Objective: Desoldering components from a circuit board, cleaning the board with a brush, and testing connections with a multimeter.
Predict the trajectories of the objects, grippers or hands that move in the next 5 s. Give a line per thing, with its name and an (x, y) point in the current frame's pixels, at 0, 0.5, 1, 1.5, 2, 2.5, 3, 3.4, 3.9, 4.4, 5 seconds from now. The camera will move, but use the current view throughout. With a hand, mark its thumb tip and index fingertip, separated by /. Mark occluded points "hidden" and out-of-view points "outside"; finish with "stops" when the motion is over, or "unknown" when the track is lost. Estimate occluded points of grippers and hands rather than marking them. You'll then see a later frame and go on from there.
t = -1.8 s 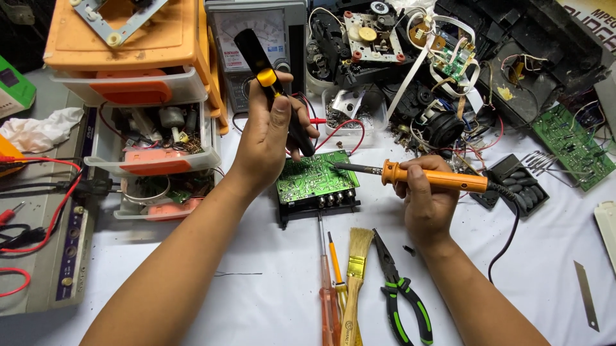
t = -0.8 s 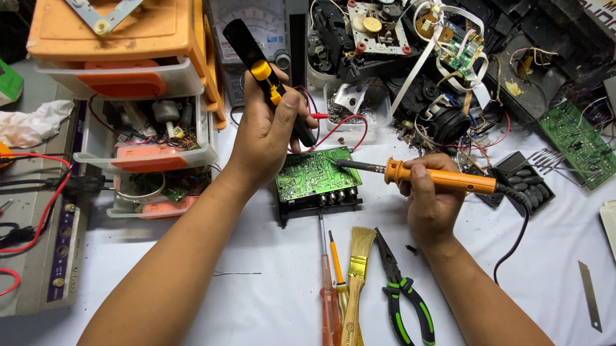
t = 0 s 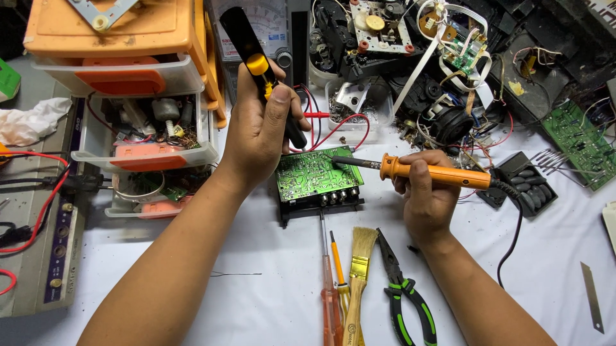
orange soldering iron: (413, 170) (485, 139) (459, 126) (438, 127) (412, 159) (404, 163) (401, 164) stops
right hand: (420, 161)/(406, 164) (510, 128)/(481, 131) (489, 108)/(452, 116) (454, 111)/(429, 120) (426, 145)/(405, 152) (419, 155)/(401, 159) (414, 156)/(399, 160) (410, 156)/(396, 160) (405, 158)/(396, 160) stops

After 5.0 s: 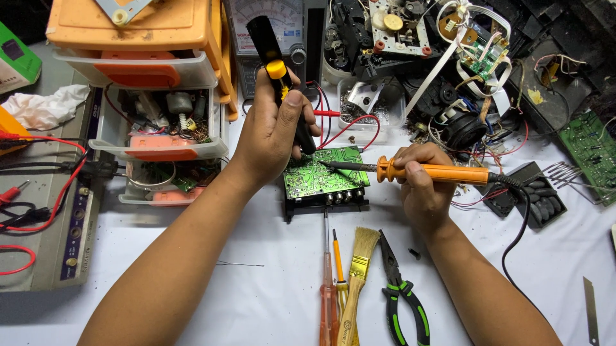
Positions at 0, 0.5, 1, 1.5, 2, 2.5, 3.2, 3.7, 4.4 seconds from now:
black and yellow desoldering pump: (282, 86) (283, 86) (285, 87) (285, 87) (289, 89) (293, 91) (264, 84) (291, 83) (271, 72)
orange soldering iron: (406, 171) (408, 170) (406, 172) (406, 172) (406, 173) (406, 172) (440, 166) (466, 180) (440, 187)
left hand: (295, 91)/(298, 86) (296, 94)/(300, 86) (298, 93)/(299, 87) (298, 94)/(298, 64) (304, 97)/(306, 75) (310, 101)/(309, 86) (186, 76)/(277, 83) (230, 63)/(292, 76) (280, 71)/(274, 60)
right hand: (412, 166)/(403, 167) (414, 163)/(403, 164) (413, 165)/(403, 167) (412, 166)/(401, 167) (412, 168)/(400, 168) (411, 168)/(400, 167) (447, 160)/(436, 159) (475, 176)/(463, 174) (447, 185)/(435, 180)

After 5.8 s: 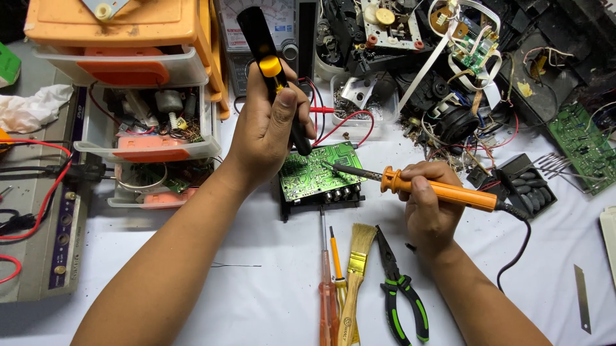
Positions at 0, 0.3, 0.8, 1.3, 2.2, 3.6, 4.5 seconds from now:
left hand: (287, 91)/(296, 84) (292, 91)/(296, 87) (292, 90)/(296, 88) (289, 90)/(294, 86) (290, 92)/(295, 89) (298, 96)/(300, 92) (299, 97)/(301, 90)
right hand: (420, 181)/(411, 179) (415, 180)/(405, 178) (413, 182)/(402, 180) (412, 178)/(401, 179) stops

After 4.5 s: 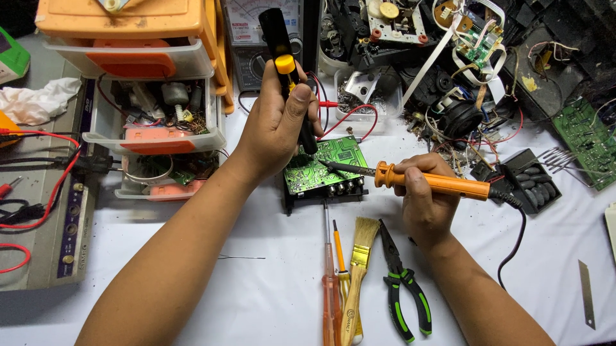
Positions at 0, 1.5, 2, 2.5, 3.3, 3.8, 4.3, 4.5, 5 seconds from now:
black and yellow desoldering pump: (290, 83) (276, 73) (284, 75) (282, 71) (264, 64) (277, 78) (288, 82) stops
orange soldering iron: (406, 178) (439, 174) (449, 176) (448, 176) (420, 183) (411, 182) (414, 180) (416, 181) (423, 183)
left hand: (304, 89)/(306, 83) (256, 73)/(292, 74) (215, 59)/(285, 67) (263, 59)/(283, 55) (280, 73)/(275, 48) (289, 86)/(299, 55) (300, 93)/(310, 67) (299, 91)/(310, 71) (298, 92)/(305, 84)
right hand: (411, 171)/(400, 173) (448, 167)/(433, 167) (458, 168)/(440, 168) (458, 169)/(443, 171) (429, 175)/(413, 176) (419, 175)/(403, 176) (420, 172)/(405, 172) (426, 174)/(409, 174) (432, 176)/(419, 176)

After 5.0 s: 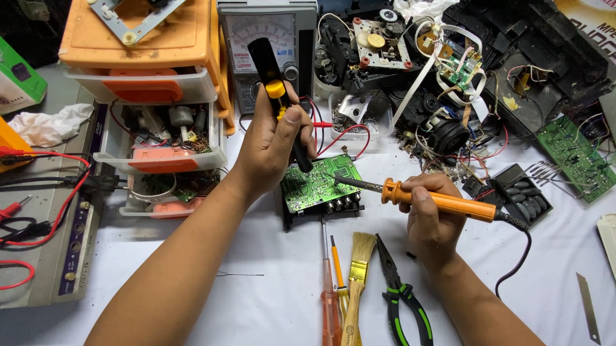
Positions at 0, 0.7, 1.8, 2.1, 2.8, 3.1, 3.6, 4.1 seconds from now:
black and yellow desoldering pump: (281, 106) (284, 107) (287, 113) (295, 117) stops
orange soldering iron: (415, 196) (420, 196) (414, 208) stops
left hand: (294, 112)/(301, 105) (298, 114)/(305, 105) (300, 119)/(309, 113) (306, 123)/(314, 119) (307, 125)/(315, 118) (309, 126)/(315, 115) (307, 124)/(317, 103) (305, 125)/(316, 116)
right hand: (423, 188)/(411, 189) (426, 187)/(414, 189) (417, 199)/(407, 202) stops

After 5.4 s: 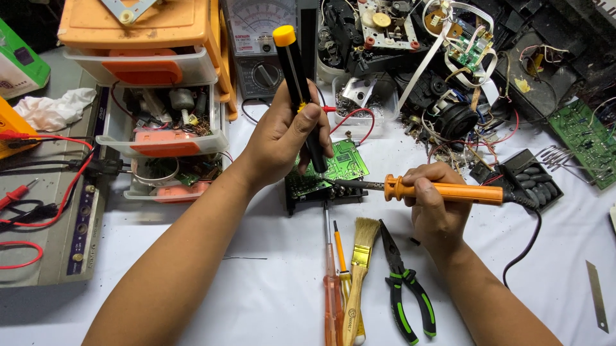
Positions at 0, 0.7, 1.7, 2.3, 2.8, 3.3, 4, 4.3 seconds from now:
black and yellow desoldering pump: (302, 99) (280, 82) (279, 77) (301, 101) stops
orange soldering iron: (418, 189) (448, 179) (414, 194) stops
left hand: (313, 107)/(320, 105) (224, 65)/(289, 80) (289, 93)/(294, 70) (318, 115)/(315, 102) (325, 121)/(317, 107) (322, 117)/(316, 108) stops
right hand: (423, 180)/(412, 185) (454, 170)/(441, 173) (417, 188)/(406, 187) stops

